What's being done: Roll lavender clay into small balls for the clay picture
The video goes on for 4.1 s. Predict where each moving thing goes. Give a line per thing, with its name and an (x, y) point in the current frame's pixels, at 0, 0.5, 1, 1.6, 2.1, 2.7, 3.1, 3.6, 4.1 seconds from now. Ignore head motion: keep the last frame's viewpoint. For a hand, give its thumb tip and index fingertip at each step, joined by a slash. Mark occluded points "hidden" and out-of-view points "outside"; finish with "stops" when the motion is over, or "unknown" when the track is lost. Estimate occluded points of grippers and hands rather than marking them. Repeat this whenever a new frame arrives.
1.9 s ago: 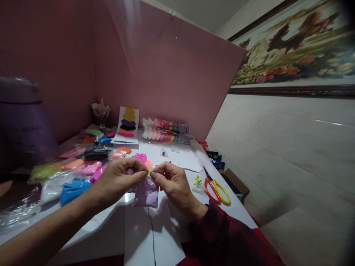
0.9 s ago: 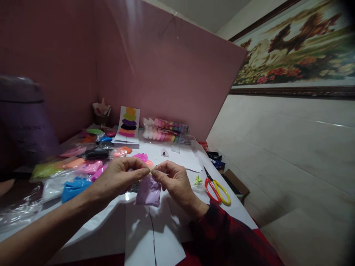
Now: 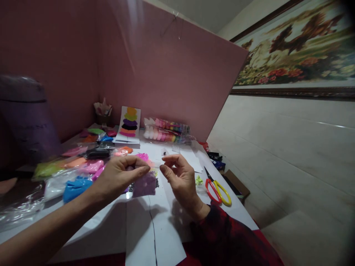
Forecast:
plastic bag of lavender clay: (144, 183) (145, 183) (144, 183) (144, 184) (143, 185) (142, 187) (141, 187) (140, 187) (140, 190)
left hand: (151, 168)/(147, 173) (150, 168)/(150, 172) (150, 168)/(150, 173) (151, 170)/(151, 175) (150, 172)/(152, 176) (150, 174)/(152, 180) stops
right hand: (160, 166)/(163, 161) (161, 173)/(154, 165) (161, 175)/(153, 170) (161, 173)/(154, 168) (161, 173)/(155, 169) (157, 174)/(158, 173) (155, 175)/(156, 172) (157, 176)/(154, 175) (154, 176)/(153, 175)

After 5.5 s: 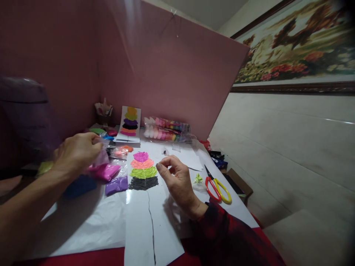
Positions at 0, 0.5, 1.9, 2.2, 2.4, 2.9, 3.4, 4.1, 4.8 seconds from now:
small piece of lavender clay: hidden (146, 165) (151, 170) (150, 170) (151, 174) (148, 170) (147, 162) (149, 171) (150, 169)
right hand: (159, 165)/(160, 170) (157, 165)/(156, 171) (151, 172)/(150, 167) (152, 172)/(152, 170) (150, 177)/(147, 173) (150, 175)/(149, 175) (155, 165)/(158, 167) (146, 174)/(152, 173) (146, 174)/(150, 167)

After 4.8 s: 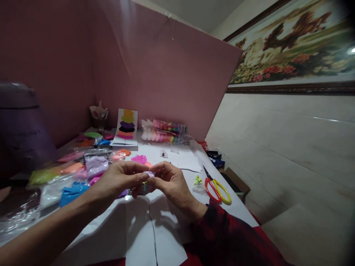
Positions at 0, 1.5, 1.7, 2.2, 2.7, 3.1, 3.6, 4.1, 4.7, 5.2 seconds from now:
left hand: (152, 173)/(152, 172) (149, 170)/(147, 166) (153, 177)/(150, 180) (149, 173)/(147, 175) (154, 177)/(153, 176) (154, 180)/(149, 181) (151, 173)/(149, 178) (149, 172)/(147, 176) (148, 173)/(146, 180) (148, 174)/(146, 180)
right hand: (146, 180)/(150, 172) (149, 171)/(151, 175) (146, 178)/(146, 177) (148, 175)/(152, 177) (149, 174)/(149, 176) (145, 177)/(150, 178) (148, 178)/(149, 174) (150, 179)/(147, 178) (150, 181)/(146, 178) (151, 181)/(146, 181)

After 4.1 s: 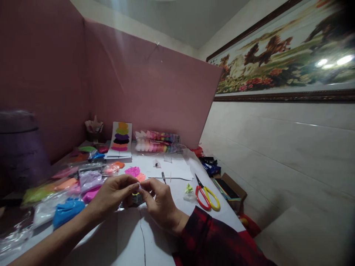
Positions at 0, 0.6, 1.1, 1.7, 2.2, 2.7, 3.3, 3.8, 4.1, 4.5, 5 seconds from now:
right hand: (141, 191)/(138, 191) (141, 194)/(138, 191) (142, 194)/(137, 193) (142, 192)/(138, 191) (144, 187)/(143, 186) (144, 184)/(146, 186) (145, 189)/(140, 182) (144, 190)/(141, 190) (144, 189)/(141, 189) (146, 187)/(143, 188) (144, 187)/(141, 186)

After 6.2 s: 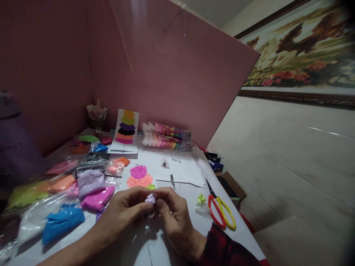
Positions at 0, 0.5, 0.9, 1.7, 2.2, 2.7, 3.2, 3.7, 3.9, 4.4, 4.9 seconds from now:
small piece of lavender clay: (150, 199) (152, 197) (151, 196) (155, 198) (156, 204) (152, 195) (154, 196) (160, 192) (157, 195) (164, 191) (154, 199)
left hand: (154, 202)/(156, 198) (155, 198)/(154, 206) (151, 193)/(152, 198) (150, 204)/(153, 202) unknown
right hand: (157, 202)/(151, 196) (153, 200)/(154, 197) (153, 199)/(153, 192) (154, 197)/(156, 201) (153, 199)/(155, 204) (157, 195)/(155, 195) (156, 198)/(156, 197) (161, 194)/(160, 194) (161, 196)/(160, 194) (165, 195)/(162, 193) (160, 204)/(153, 198)

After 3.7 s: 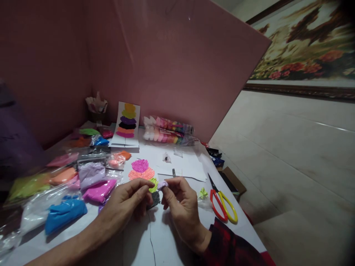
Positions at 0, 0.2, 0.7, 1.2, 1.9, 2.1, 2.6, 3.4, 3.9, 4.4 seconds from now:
small piece of lavender clay: (162, 185) (159, 189) (166, 184) (155, 193) (154, 195) (155, 192) (155, 193) (149, 193) (150, 194) (154, 195)
left hand: (153, 187)/(156, 190) (156, 196)/(159, 195) (154, 194)/(159, 188) (157, 193)/(159, 191) (157, 191)/(158, 189) (156, 190)/(156, 192) (155, 189)/(153, 190) (157, 197)/(155, 183) (156, 193)/(154, 191) (156, 191)/(152, 194)
right hand: (163, 188)/(162, 188) (163, 189)/(162, 188) (167, 189)/(164, 187) (162, 197)/(155, 192) (161, 198)/(155, 195) (157, 199)/(157, 186) (160, 197)/(157, 191) (159, 197)/(156, 196) (159, 198)/(155, 197) (157, 200)/(154, 197)

